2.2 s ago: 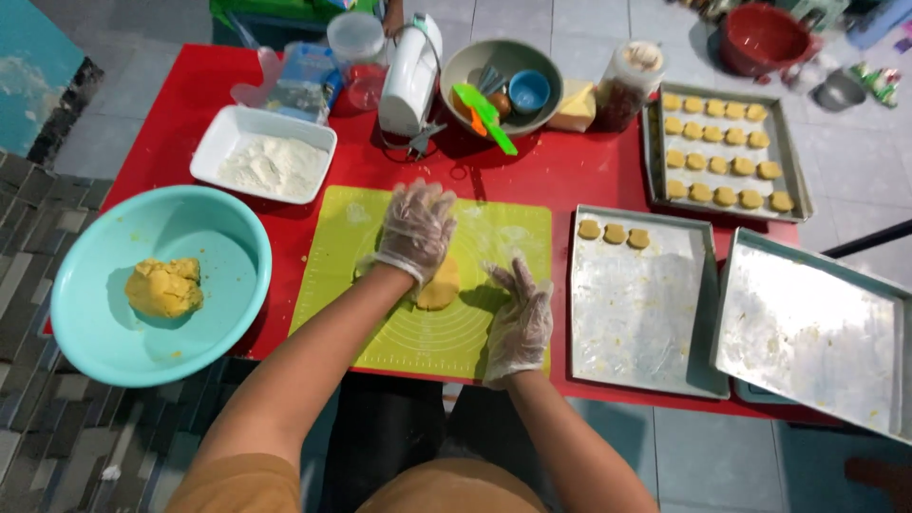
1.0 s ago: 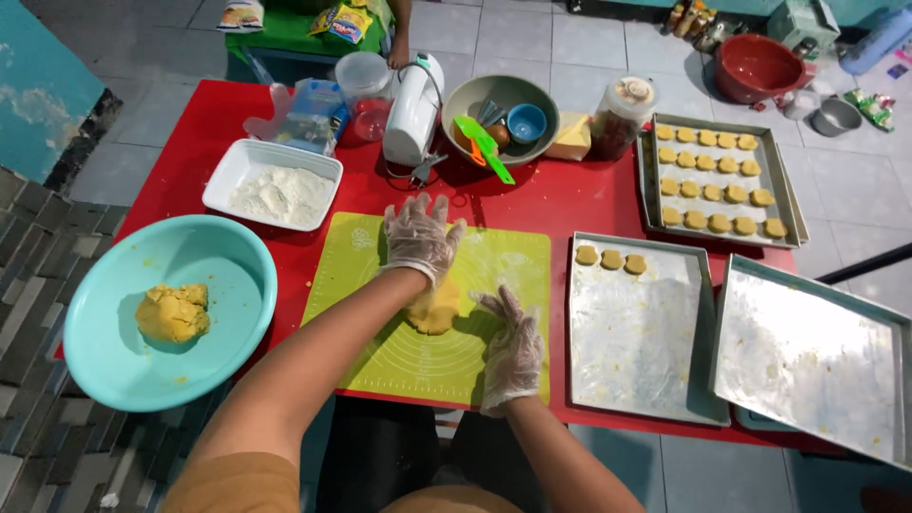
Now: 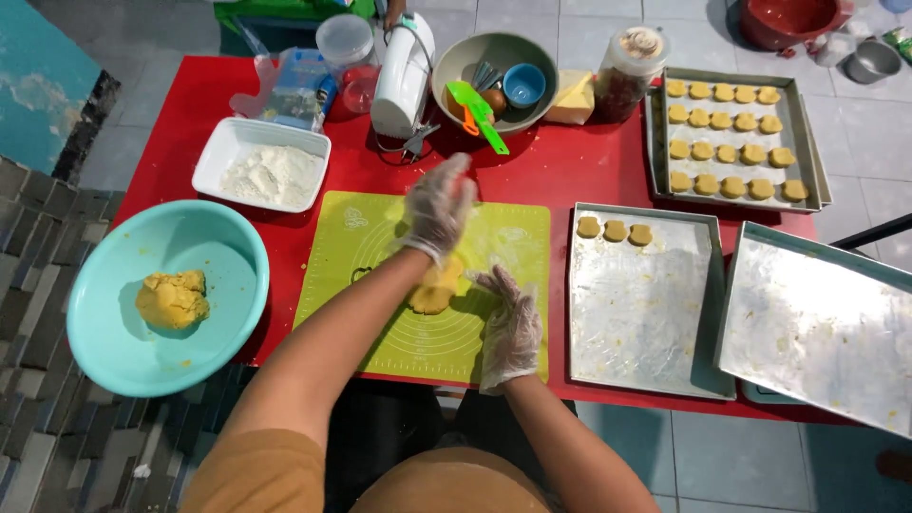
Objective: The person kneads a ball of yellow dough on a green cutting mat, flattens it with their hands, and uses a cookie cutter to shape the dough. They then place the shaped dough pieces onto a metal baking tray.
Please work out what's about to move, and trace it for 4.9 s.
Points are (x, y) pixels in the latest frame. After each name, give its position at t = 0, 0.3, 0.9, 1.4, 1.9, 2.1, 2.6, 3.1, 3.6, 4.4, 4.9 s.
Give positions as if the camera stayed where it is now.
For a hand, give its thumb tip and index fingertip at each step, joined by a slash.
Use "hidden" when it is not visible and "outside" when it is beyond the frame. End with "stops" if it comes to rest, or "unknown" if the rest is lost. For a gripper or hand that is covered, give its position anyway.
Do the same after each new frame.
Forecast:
flattened yellow dough piece: (435, 284) (436, 284) (418, 271) (412, 278) (389, 276) (376, 272) (353, 264) (385, 273) (389, 271) (403, 280) (410, 280)
left hand: (475, 185)/(471, 160) (466, 243)/(461, 212) (481, 243)/(479, 196) (387, 299)/(383, 284) (396, 315)/(370, 275) (393, 310)/(371, 279) (393, 311)/(370, 276) (393, 315)/(380, 276) (403, 320)/(373, 274) stops
right hand: (538, 298)/(504, 267) (537, 296)/(504, 265) (533, 297)/(501, 266) (501, 281)/(485, 264) (385, 269)/(385, 258) (375, 274)/(371, 245) (348, 263)/(345, 247) (395, 273)/(387, 246) (387, 266)/(388, 232) (383, 250)/(404, 189) (402, 246)/(413, 191)

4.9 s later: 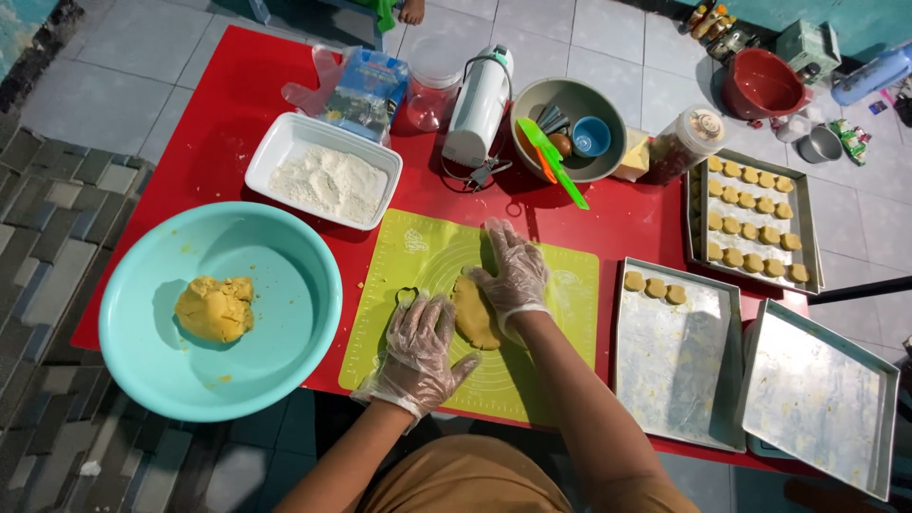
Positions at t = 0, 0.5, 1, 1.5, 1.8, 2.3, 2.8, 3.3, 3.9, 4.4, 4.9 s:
flattened yellow dough piece: (479, 311) (474, 311) (489, 300) (480, 308) (474, 314) (474, 314) (478, 315) (474, 321) (500, 314) (496, 315) (484, 308)
left hand: (480, 356)/(451, 304) (438, 333)/(432, 293) (438, 335)/(408, 283) (440, 337)/(412, 284) (441, 336)/(412, 287) (443, 342)/(422, 288) (444, 346)/(425, 292) (448, 347)/(432, 293) (482, 298)/(480, 282) (507, 260)/(528, 231) (532, 261)/(554, 241)
right hand: (472, 276)/(489, 222) (432, 264)/(447, 217) (405, 296)/(413, 243) (489, 219)/(480, 198) (442, 266)/(455, 219) (429, 259)/(444, 208) (487, 223)/(486, 204) (443, 281)/(466, 235) (616, 317)/(587, 295) (592, 340)/(573, 319) (587, 340)/(569, 320)

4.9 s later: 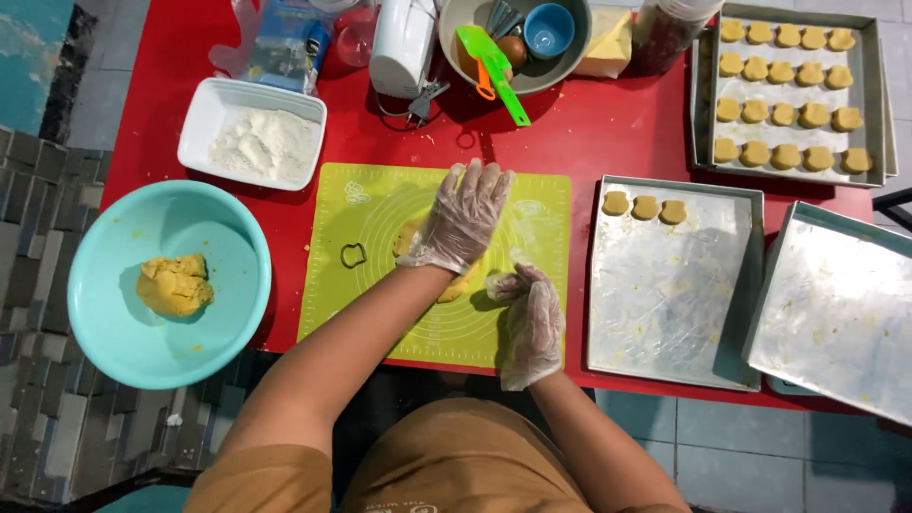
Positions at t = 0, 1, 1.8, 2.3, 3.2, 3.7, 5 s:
flattened yellow dough piece: (436, 261) (434, 260) (436, 255) (436, 253) (428, 262) (419, 259) (416, 254)
left hand: (485, 203)/(506, 176) (468, 311)/(440, 263) (468, 278)/(445, 235) (470, 276)/(455, 229) (427, 317)/(415, 271) (405, 306)/(401, 248) (397, 315)/(374, 252)
right hand: (542, 285)/(523, 264) (534, 288)/(520, 267) (533, 288)/(521, 267) (527, 288)/(516, 266) (445, 295)/(447, 267) (428, 299)/(429, 241) (394, 284)/(401, 231)

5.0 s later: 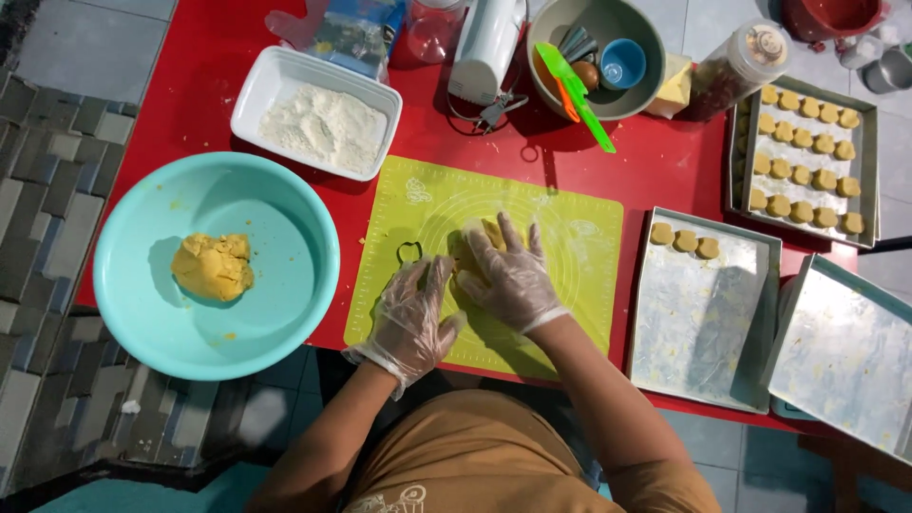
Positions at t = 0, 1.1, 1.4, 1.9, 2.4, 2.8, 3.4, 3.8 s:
left hand: (463, 318)/(447, 253) (454, 327)/(433, 260) (454, 328)/(434, 259) (454, 329)/(435, 263) (461, 326)/(457, 284) stops
right hand: (461, 287)/(470, 235) (461, 265)/(470, 222) (450, 260)/(466, 222) (457, 256)/(455, 232) (529, 239)/(533, 210) (443, 221)/(443, 178) (426, 209)/(434, 165) (430, 197)/(435, 170)

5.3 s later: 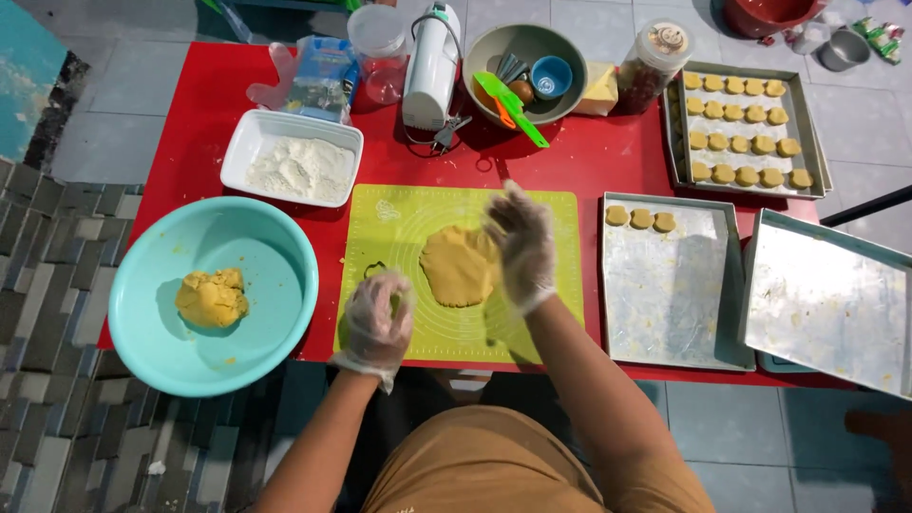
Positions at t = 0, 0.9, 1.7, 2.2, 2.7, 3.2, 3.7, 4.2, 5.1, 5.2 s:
flattened yellow dough piece: (460, 265) (466, 262) (467, 266) (462, 268) (461, 260) (460, 271) (466, 268) (462, 262) (447, 254) (444, 253)
left hand: (409, 293)/(407, 288) (506, 225)/(511, 219) (494, 202)/(514, 169) (496, 210)/(496, 179) (519, 224)/(532, 189) (469, 203)/(462, 173) (474, 195)/(466, 161) (465, 280)/(453, 258) (445, 300)/(422, 249) (442, 293)/(413, 245)
right hand: (526, 210)/(502, 189) (546, 271)/(543, 251) (548, 269)/(543, 252) (548, 269)/(543, 251) (548, 270)/(541, 253) (551, 268)/(542, 251) (548, 273)/(541, 256) (488, 285)/(500, 242) (445, 274)/(438, 221) (443, 273)/(430, 219)

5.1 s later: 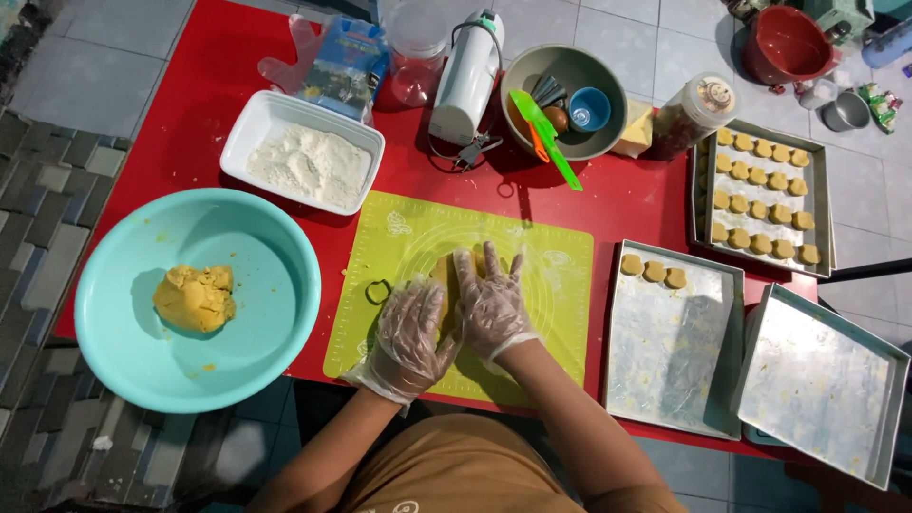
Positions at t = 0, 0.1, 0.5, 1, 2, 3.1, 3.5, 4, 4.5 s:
left hand: (455, 335)/(441, 283) (454, 329)/(433, 278) (451, 322)/(420, 276) (450, 326)/(414, 274) (422, 319)/(402, 272) (430, 323)/(408, 272) (443, 326)/(426, 269) (434, 331)/(423, 271) (424, 327)/(419, 275)
right hand: (459, 309)/(460, 251) (459, 310)/(453, 250) (454, 308)/(446, 250) (433, 299)/(448, 243) (434, 274)/(440, 245) (457, 297)/(457, 259) (442, 332)/(439, 267) (444, 326)/(433, 274) (431, 329)/(429, 271)

